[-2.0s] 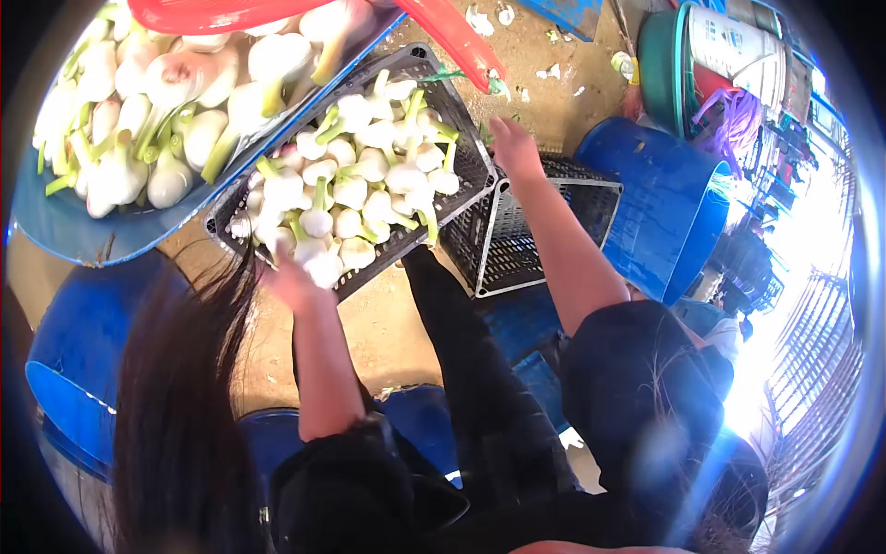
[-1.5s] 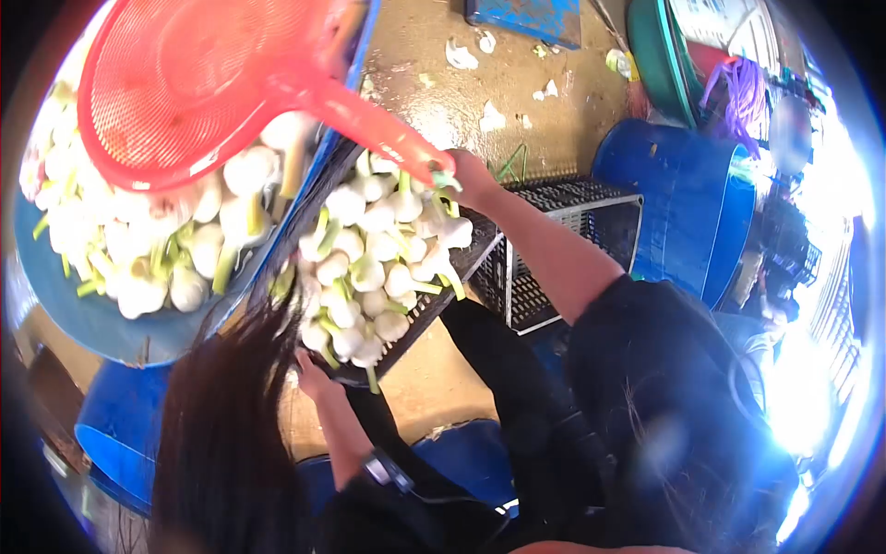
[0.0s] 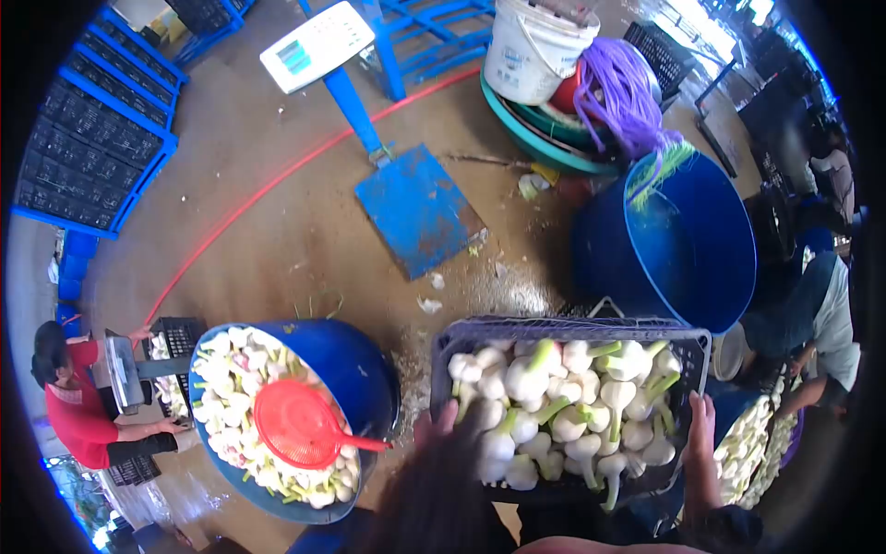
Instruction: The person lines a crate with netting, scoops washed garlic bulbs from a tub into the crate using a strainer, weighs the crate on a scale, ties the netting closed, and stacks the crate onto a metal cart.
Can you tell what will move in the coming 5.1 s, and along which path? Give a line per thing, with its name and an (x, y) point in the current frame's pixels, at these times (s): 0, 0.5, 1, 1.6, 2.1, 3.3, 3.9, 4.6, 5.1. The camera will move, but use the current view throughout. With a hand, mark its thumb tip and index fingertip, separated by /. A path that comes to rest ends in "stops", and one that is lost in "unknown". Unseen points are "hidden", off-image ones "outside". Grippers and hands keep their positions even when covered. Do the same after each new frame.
black plastic crate of garlic: (568, 411) (468, 268) (406, 231) (267, 293) (287, 392) (282, 361) (302, 286) (409, 188) (406, 191)
left hand: (441, 405)/(447, 414) (355, 239)/(354, 260) (303, 253)/(308, 266) (178, 371)/(190, 386) (192, 442)/(195, 456) (217, 361)/(217, 375) (238, 294)/(236, 300) (331, 212)/(333, 223) (326, 234)/(322, 246)
right hand: (693, 391)/(688, 391) (586, 234)/(582, 244) (496, 149)/(495, 161) (301, 152)/(310, 168) (222, 213)/(240, 224) (286, 129)/(300, 135) (330, 177)/(353, 196) (457, 117)/(471, 137) (459, 120)/(469, 120)

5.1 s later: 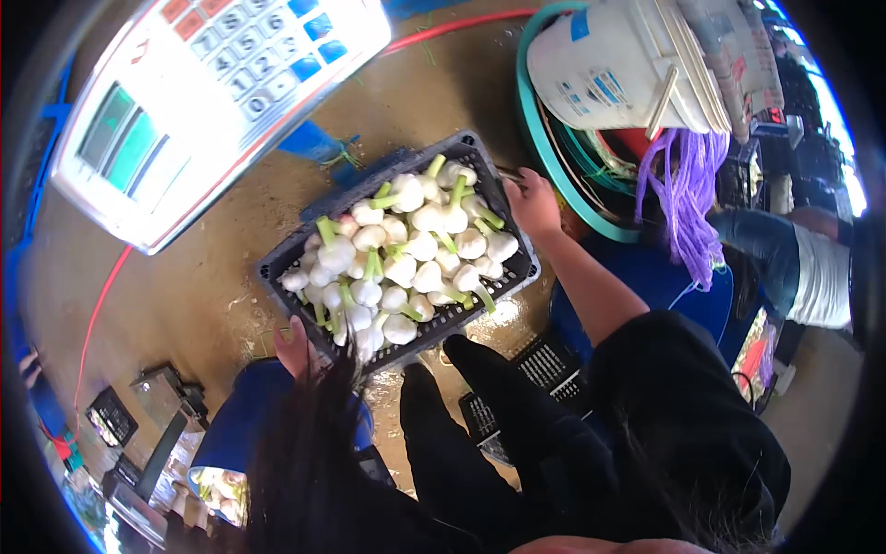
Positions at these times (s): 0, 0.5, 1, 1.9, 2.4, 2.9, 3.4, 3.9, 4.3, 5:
handful of garlic bulbs: hidden hidden hidden (432, 308) (417, 362) (372, 400) (274, 538) (250, 500) hidden hidden
handful of garlic bulbs: hidden hidden hidden (515, 348) (533, 423) (479, 338) (293, 537) (277, 517) (274, 506) hidden
left hand: (291, 323)/(285, 328) (351, 349)/(337, 341) (396, 260)/(364, 242) (444, 316)/(437, 308) (435, 360)/(437, 349) (399, 396)/(401, 390) (280, 527)/(280, 519) (257, 501)/(255, 497) (259, 497)/(251, 486) (268, 478)/(269, 476)
right hand: (506, 183)/(517, 174) (448, 242)/(443, 205) (420, 251)/(412, 235) (495, 328)/(479, 308) (506, 410)/(483, 394) (447, 309)/(438, 298) (267, 517)/(263, 507) (279, 519)/(263, 501) (275, 500)/(254, 488) (306, 477)/(292, 465)

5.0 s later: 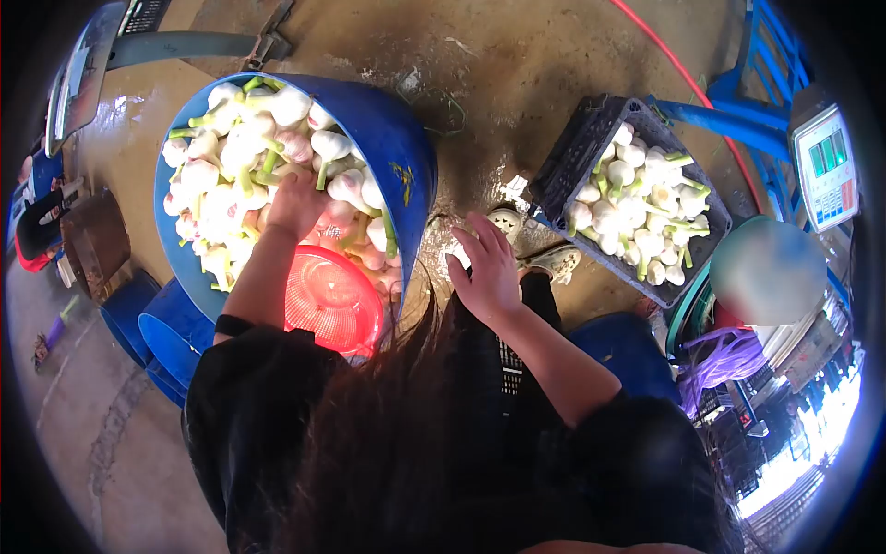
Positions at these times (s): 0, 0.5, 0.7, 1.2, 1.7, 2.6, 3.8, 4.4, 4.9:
white garlic bulb: hidden hidden hidden (613, 207) (650, 234) hidden hidden hidden hidden
left hand: (314, 197)/(315, 196) (321, 220)/(320, 201) (494, 154)/(471, 121) (596, 236)/(591, 219) (638, 215)/(631, 205) (628, 199)/(630, 175) (620, 193)/(625, 176) (652, 178)/(658, 155) (681, 207)/(701, 190)
right hand: (454, 254)/(457, 226) (541, 266)/(545, 250) (598, 275)/(605, 260) (628, 244)/(630, 232) (649, 252)/(666, 229) (644, 170)/(645, 154) (674, 162)/(683, 155) (702, 207)/(714, 201) (668, 267)/(676, 249)

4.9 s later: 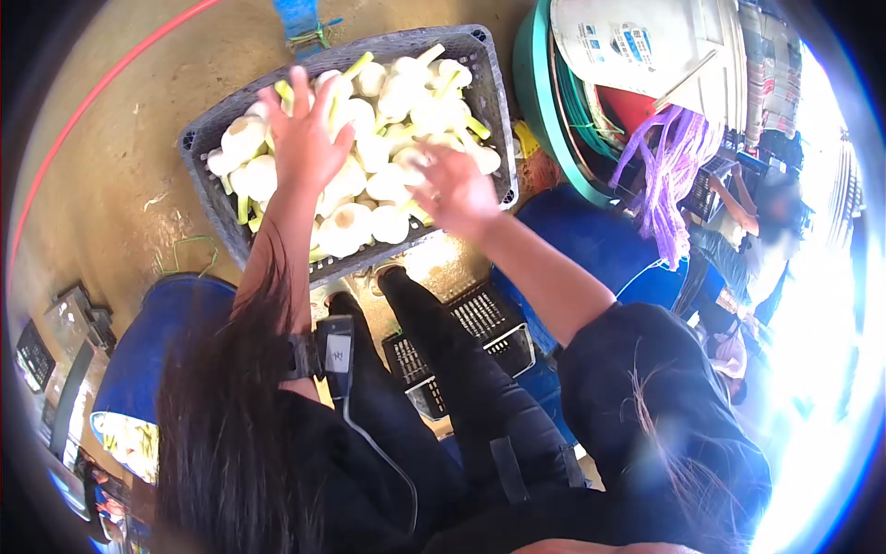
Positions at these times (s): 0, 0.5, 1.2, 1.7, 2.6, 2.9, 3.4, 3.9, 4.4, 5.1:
purple mesh netting: hidden hidden hidden hidden (494, 192) (484, 192) (383, 248) (358, 149) (354, 130) (354, 166)
pale green drawstring: hidden hidden hidden hidden (483, 240) (448, 233) (456, 242) hidden hidden hidden
white garlic bulb: (389, 223) (406, 210) (366, 215) (366, 215) (366, 215) (366, 215) (366, 215) hidden hidden hidden
left hand: (349, 120)/(339, 74) (365, 164)/(365, 131) (326, 213)/(295, 167) (367, 239)/(365, 217) (264, 268)/(270, 267) (272, 282)/(274, 288) (227, 292)/(238, 293) (138, 148)/(153, 161) (156, 126)/(160, 137) (207, 266)/(207, 265)
right hand: (420, 193)/(407, 162) (415, 222)/(411, 189) (507, 118)/(522, 111) (499, 147)/(485, 152) (511, 171)/(524, 178) (469, 167)/(480, 169) (494, 163)/(502, 173) (505, 23)/(510, 35) (475, 26)/(477, 36) (553, 157)/(551, 145)

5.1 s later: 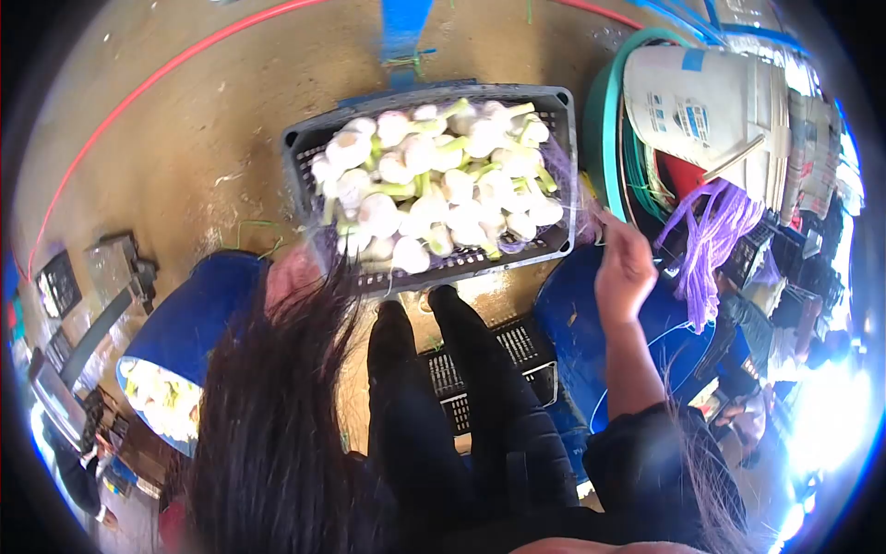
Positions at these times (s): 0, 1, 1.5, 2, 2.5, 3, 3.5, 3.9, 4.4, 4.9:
purple mesh netting: (443, 201) (426, 193) (393, 237) (426, 235) (455, 208) (492, 211) (509, 229) (499, 210) (485, 188) (478, 200)
pale green drawstring: hidden (417, 104) (287, 345) (350, 449) (422, 413) (542, 340) (548, 308) (552, 287) (555, 264) (557, 299)
left hand: (300, 259)/(297, 257) (339, 342)/(344, 346) (291, 352)/(283, 342) (278, 503)/(283, 525) (292, 463)/(298, 465) (545, 278)/(556, 307) (472, 225)/(465, 181) (504, 206)/(504, 188) (494, 184)/(485, 177) (488, 205)/(484, 195)
right hand: (609, 228)/(609, 218) (421, 288)/(431, 274) (301, 290)/(291, 272) (383, 501)/(374, 506) (559, 273)/(558, 295) (560, 362)/(546, 376) (498, 278)/(488, 275) (534, 187)/(527, 199) (596, 306)/(586, 320) (607, 313)/(608, 321)

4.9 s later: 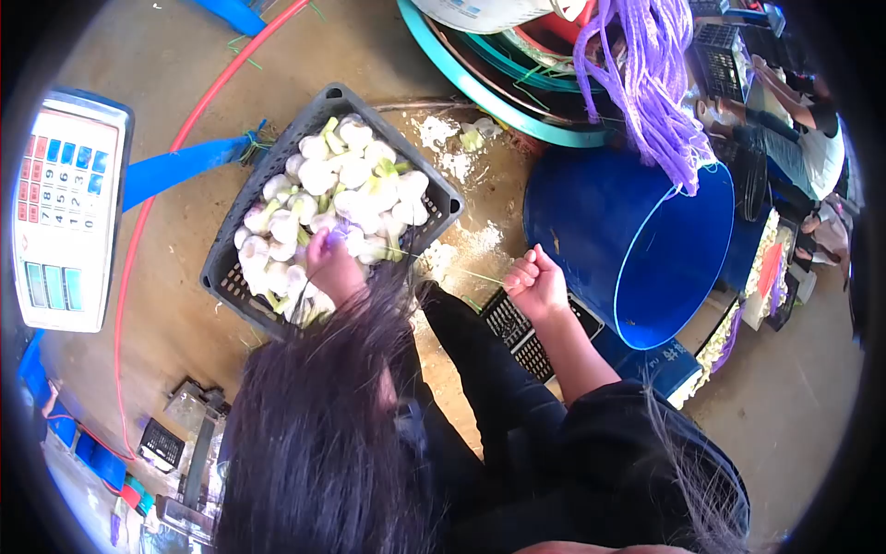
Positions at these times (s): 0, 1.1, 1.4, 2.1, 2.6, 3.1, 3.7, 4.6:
black plastic crate of garlic: (332, 211) (332, 211) (332, 211) (331, 223) (351, 220) (244, 343) (52, 367) hidden
purple mesh netting: (336, 233) (343, 231) (333, 234) (333, 234) (349, 222) (207, 399) hidden hidden
pale green drawstring: (457, 270) (502, 261) (481, 309) (425, 152) hidden hidden hidden hidden
left hand: (342, 232)/(337, 226) (344, 221)/(340, 218) (378, 303)/(365, 250) (256, 329)/(242, 334) (253, 294)/(252, 302) (134, 406)/(145, 411) unknown
right hand: (539, 244)/(536, 257) (554, 261)/(554, 287) (511, 284)/(490, 341) (427, 161)/(435, 143) (368, 127)/(396, 119) (211, 314)/(244, 330) unknown

